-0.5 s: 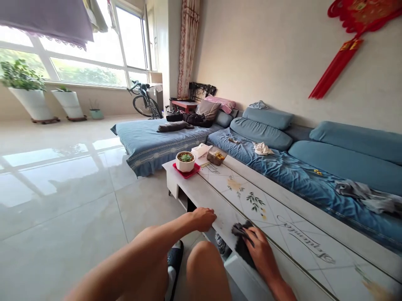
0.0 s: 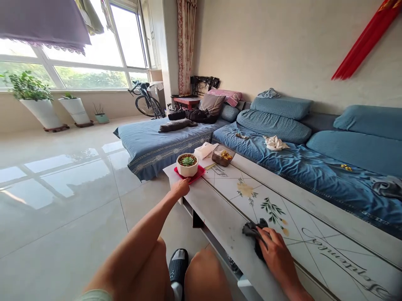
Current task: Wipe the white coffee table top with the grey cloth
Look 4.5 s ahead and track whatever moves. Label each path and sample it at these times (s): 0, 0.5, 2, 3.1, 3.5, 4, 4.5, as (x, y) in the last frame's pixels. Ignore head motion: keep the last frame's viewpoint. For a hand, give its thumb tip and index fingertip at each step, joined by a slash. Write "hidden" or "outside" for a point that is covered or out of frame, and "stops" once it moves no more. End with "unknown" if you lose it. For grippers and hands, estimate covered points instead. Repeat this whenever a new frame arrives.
grey cloth: (256, 235) (258, 235) (245, 232) (233, 258) (247, 288) (251, 276) (271, 252)
left hand: (192, 186)/(190, 181) (215, 197)/(217, 192) (211, 200)/(216, 194) stops
right hand: (260, 236)/(254, 227) (260, 237)/(258, 228) (253, 231)/(244, 221) (242, 260)/(231, 251) (259, 291)/(243, 277) (256, 269)/(247, 258) (274, 245)/(270, 238)

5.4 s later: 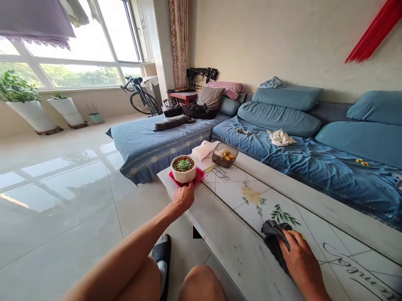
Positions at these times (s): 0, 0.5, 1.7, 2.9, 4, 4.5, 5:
grey cloth: (275, 239) (279, 275) (237, 251) (249, 300) outside outside (233, 284)
left hand: (189, 193)/(191, 187) (213, 209)/(220, 203) (207, 233)/(223, 233) (194, 215)/(206, 207) (196, 214)/(205, 208) stops
right hand: (279, 237)/(277, 230) (285, 278)/(278, 264) (249, 252)/(239, 241) (268, 300)/(240, 276) outside/(241, 288) outside/(241, 291) (253, 296)/(233, 280)

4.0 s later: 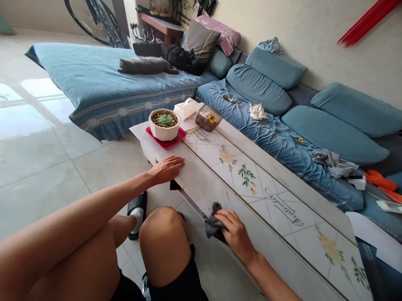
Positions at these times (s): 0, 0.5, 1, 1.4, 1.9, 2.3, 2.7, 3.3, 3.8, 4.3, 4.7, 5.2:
grey cloth: (214, 224) (213, 226) (205, 215) (206, 217) (245, 245) (228, 220) (238, 179) (235, 179) (233, 177) (229, 182) (236, 202) (237, 200)
right hand: (224, 223)/(211, 217) (224, 227)/(211, 218) (218, 220)/(205, 213) (218, 221)/(206, 215) (255, 244)/(245, 230) (239, 223)/(230, 212) (241, 176)/(238, 176) (240, 181)/(236, 177) (239, 180)/(235, 177) (235, 183)/(231, 181) (245, 202)/(238, 196) (244, 199)/(238, 194)

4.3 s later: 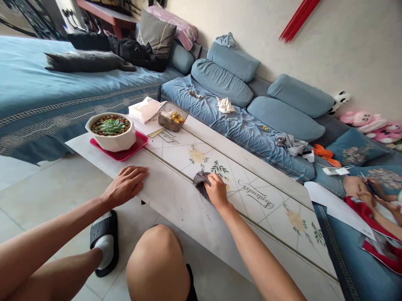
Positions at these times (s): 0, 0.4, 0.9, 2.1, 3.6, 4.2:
grey cloth: (202, 183) (212, 202) (212, 200) (189, 181) (201, 214) (168, 187)
left hand: (143, 182)/(152, 175) (143, 182)/(152, 175) (143, 182)/(152, 175) (143, 181)/(152, 175) (142, 180)/(152, 175) (165, 184)/(170, 176)
right hand: (208, 183)/(204, 182) (220, 200)/(213, 195) (219, 197)/(212, 193) (195, 180)/(190, 177) (211, 210)/(201, 204) (171, 190)/(171, 185)

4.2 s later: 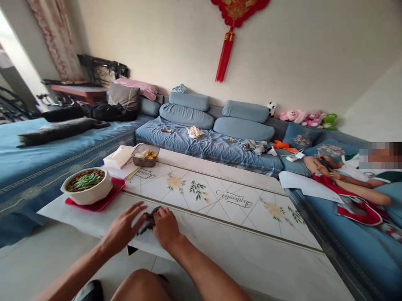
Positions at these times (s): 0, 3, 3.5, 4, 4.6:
grey cloth: (150, 221) (213, 181) (214, 186) (216, 183) (272, 270)
left hand: (145, 217)/(149, 209) (211, 182)/(211, 181) (212, 185)/(211, 184) (216, 183)/(215, 181) (269, 274)/(272, 272)

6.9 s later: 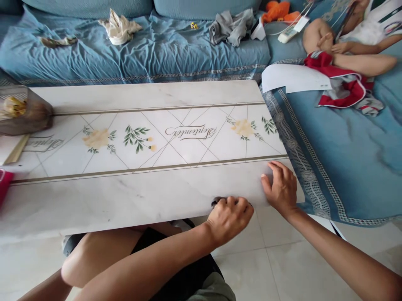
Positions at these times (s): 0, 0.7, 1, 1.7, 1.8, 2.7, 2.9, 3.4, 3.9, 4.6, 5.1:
grey cloth: (225, 204) (224, 204) (179, 207) (181, 192) (182, 154) (210, 138) (218, 183) (203, 196) (216, 190) (231, 184) (186, 163)
left hand: (240, 212)/(241, 208) (244, 211)/(242, 210) (173, 215)/(183, 205) (166, 191)/(180, 182) (171, 157)/(178, 151) (206, 140)/(209, 137) (211, 179)/(215, 174) unknown
right hand: (263, 175)/(266, 162) (262, 175)/(266, 163) (261, 175)/(264, 163) (261, 176)/(265, 162) (262, 176)/(265, 162) (263, 174)/(265, 163) (264, 174)/(266, 163) (207, 196)/(200, 191) unknown

